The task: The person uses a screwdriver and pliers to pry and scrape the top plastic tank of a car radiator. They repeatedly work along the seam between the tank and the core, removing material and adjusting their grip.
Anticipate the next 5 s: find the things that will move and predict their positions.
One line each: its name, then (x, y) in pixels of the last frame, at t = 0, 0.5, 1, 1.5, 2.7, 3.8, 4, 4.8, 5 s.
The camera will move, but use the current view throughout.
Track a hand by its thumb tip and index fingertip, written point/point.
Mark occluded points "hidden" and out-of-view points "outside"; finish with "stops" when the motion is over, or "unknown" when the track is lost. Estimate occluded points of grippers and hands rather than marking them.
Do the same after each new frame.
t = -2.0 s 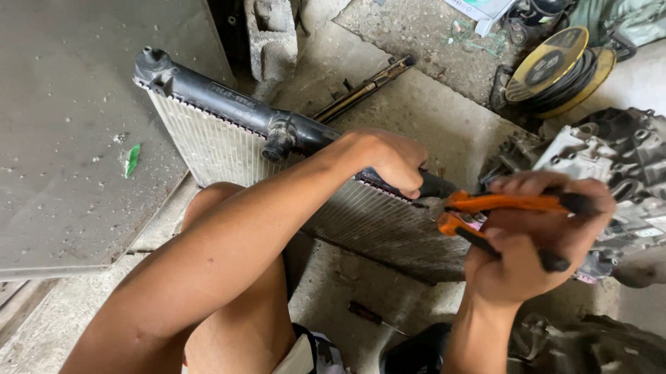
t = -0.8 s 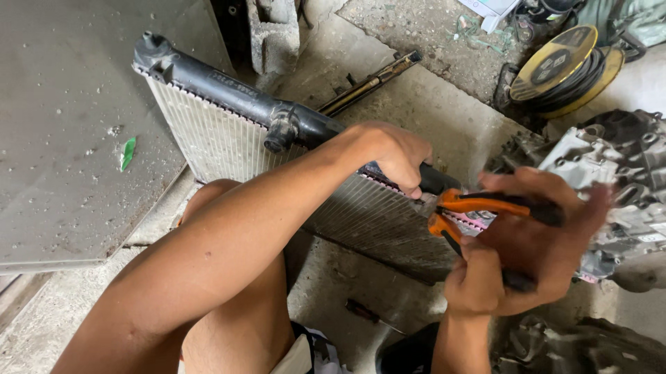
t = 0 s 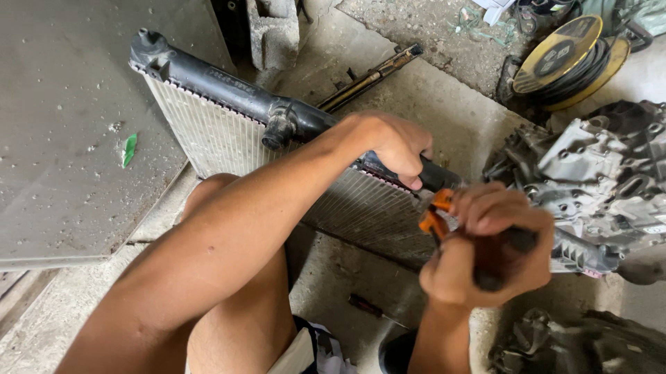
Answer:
car radiator with black plastic tank: (349, 197) (351, 194) (363, 196) (359, 196) (343, 172) (346, 178) (345, 179) (342, 184) (342, 176)
orange and black pliers: (450, 220) (510, 247) (320, 305) (333, 288) stops
screwdriver with dark red handle: (374, 310) (374, 310) (374, 310) (389, 315) outside outside outside outside outside
left hand: (409, 188)/(415, 174) (407, 183)/(416, 168) (405, 191)/(406, 167) (421, 203)/(422, 161) (474, 218)/(460, 200) (485, 233)/(481, 203) (483, 231)/(475, 205) (482, 242)/(475, 214) (487, 234)/(480, 205)
right hand: (466, 238)/(490, 228) (551, 255)/(604, 224) (314, 266)/(312, 255) (351, 294)/(356, 290) outside outside/(656, 303) outside/(633, 293) outside outside/(650, 268)

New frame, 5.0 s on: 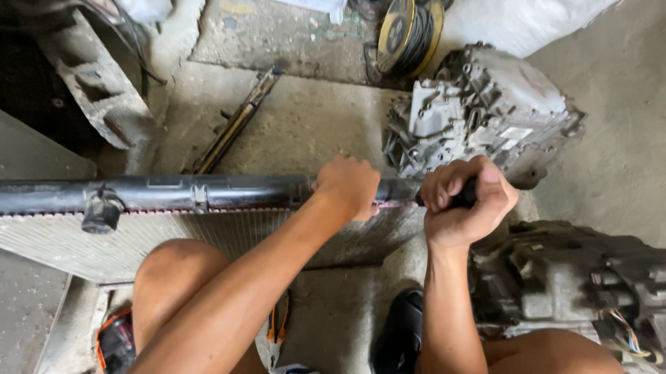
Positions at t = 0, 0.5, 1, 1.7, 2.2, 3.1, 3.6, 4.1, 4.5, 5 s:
screwdriver with dark red handle: (447, 195) (412, 151) (471, 173) (420, 143) (450, 183) (445, 192) (433, 138) (507, 179) (522, 187) (538, 169)
left hand: (374, 214)/(360, 191) (368, 221)/(353, 202) (370, 218)/(355, 196) (369, 220)/(357, 200) (368, 218)/(355, 195) (367, 213)/(351, 192) (369, 215)/(354, 193) (368, 214)/(352, 190) (365, 214)/(349, 193) (366, 214)/(352, 187)
right hand: (497, 173)/(460, 195) (433, 72)/(421, 105) (511, 131)/(482, 165) (450, 68)/(432, 105) (489, 140)/(459, 168) (480, 162)/(454, 185) (451, 62)/(443, 98) (494, 160)/(505, 145) (508, 169)/(528, 166) (560, 130)/(564, 145)

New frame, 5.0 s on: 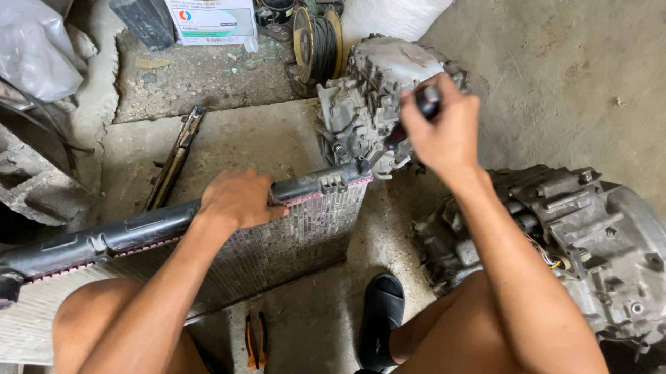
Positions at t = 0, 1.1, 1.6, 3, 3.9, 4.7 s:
car radiator with black plastic tank: (151, 262) (160, 257) (150, 264) (155, 268) (164, 268) (161, 270)
screwdriver with dark red handle: (401, 130) (405, 148) (409, 151) (412, 160) (409, 149) (354, 172)
left hand: (285, 216)/(269, 195) (290, 213)/(280, 190) (287, 219)/(272, 197) (289, 224)/(275, 199) (295, 224)/(282, 208) (294, 222)/(284, 207)
right hand: (408, 92)/(418, 104) (411, 116)/(421, 126) (426, 112)/(433, 125) (442, 125)/(432, 147) (450, 101)/(431, 130) (383, 134)/(365, 173)

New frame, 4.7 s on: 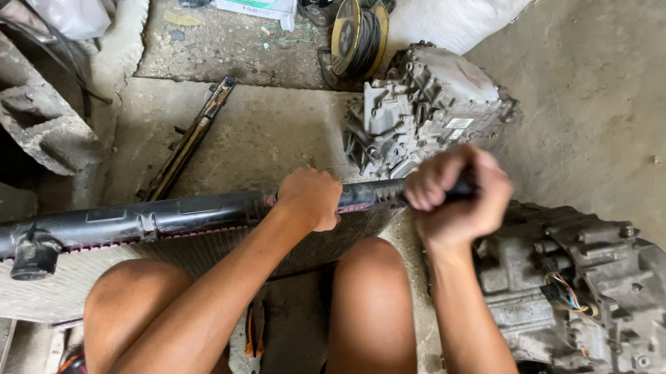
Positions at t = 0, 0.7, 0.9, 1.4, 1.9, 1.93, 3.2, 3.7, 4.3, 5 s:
car radiator with black plastic tank: (193, 247) (199, 238) (192, 240) (178, 241) (180, 244) (181, 244) (182, 237) (180, 236) (182, 236) (186, 237)
screwdriver with dark red handle: (442, 193) (399, 170) (392, 186) (404, 205) (400, 193) (401, 187) (394, 200) (366, 150) (346, 139) (389, 156)
left hand: (333, 221)/(323, 203) (340, 215)/(328, 194) (346, 213)/(320, 195) (351, 216)/(313, 200) (348, 213)/(317, 200) (349, 212)/(317, 200) (347, 211)/(319, 197) (345, 203)/(314, 201) (345, 198)/(318, 200) (355, 201)/(318, 203)
right hand: (489, 163)/(450, 195) (433, 131)/(412, 154) (430, 156)/(407, 179) (421, 181)/(388, 214) (427, 172)/(396, 202) (425, 162)/(397, 194) (425, 186)/(392, 206) (384, 110)/(367, 147) (358, 77)/(349, 116) (422, 113)/(401, 141)

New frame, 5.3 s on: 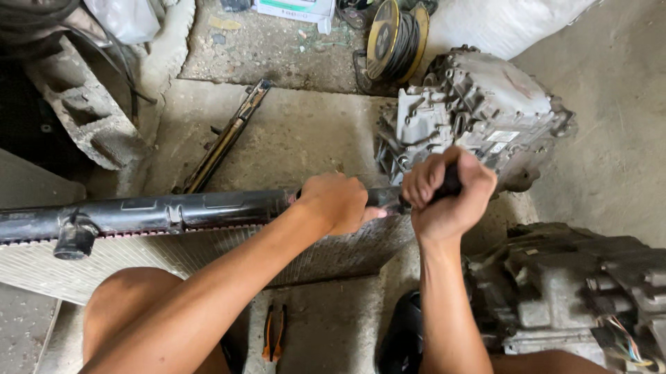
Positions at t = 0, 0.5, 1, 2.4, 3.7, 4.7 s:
screwdriver with dark red handle: (427, 191) (385, 163) (397, 153) (391, 168) (422, 196) (406, 199)
left hand: (382, 217)/(346, 212) (377, 223)/(353, 216) (383, 210)/(355, 209) (382, 220)/(354, 218) (388, 220)/(348, 215) (383, 220)/(387, 194)
right hand: (476, 159)/(442, 186) (401, 113)/(391, 154) (417, 94)/(401, 126) (411, 112)/(394, 147) (462, 161)/(431, 186) (440, 179)/(404, 177)

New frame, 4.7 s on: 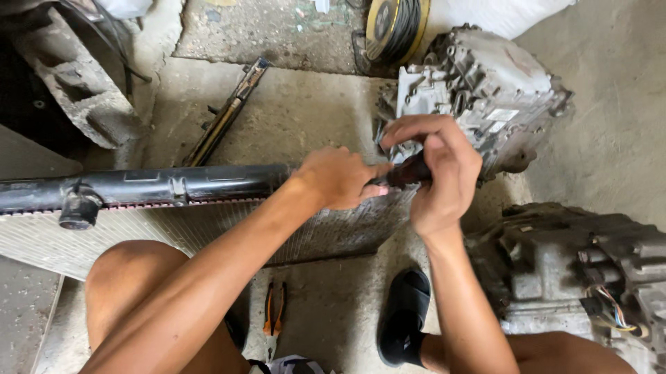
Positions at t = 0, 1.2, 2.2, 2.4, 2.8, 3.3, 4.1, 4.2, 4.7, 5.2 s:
screwdriver with dark red handle: (406, 172) (418, 153) (403, 133) (393, 125) (383, 111) (428, 129) (401, 132) (395, 134) (387, 120) (399, 131)
left hand: (383, 195)/(386, 170) (381, 186)/(376, 180) (382, 186)/(360, 174) (380, 183)/(354, 184) (378, 176)/(356, 178) (385, 178)/(348, 175) (380, 188)/(353, 180) (380, 188)/(356, 183) (380, 181)/(356, 183) (382, 187)/(354, 183)
right hand: (442, 146)/(406, 146) (529, 31)/(524, 10) (430, 76)/(410, 120) (422, 58)/(404, 101) (401, 41)/(388, 81) (462, 78)/(439, 111) (429, 70)/(410, 109) (419, 58)/(405, 99) (403, 47)/(394, 83) (420, 58)/(402, 101)

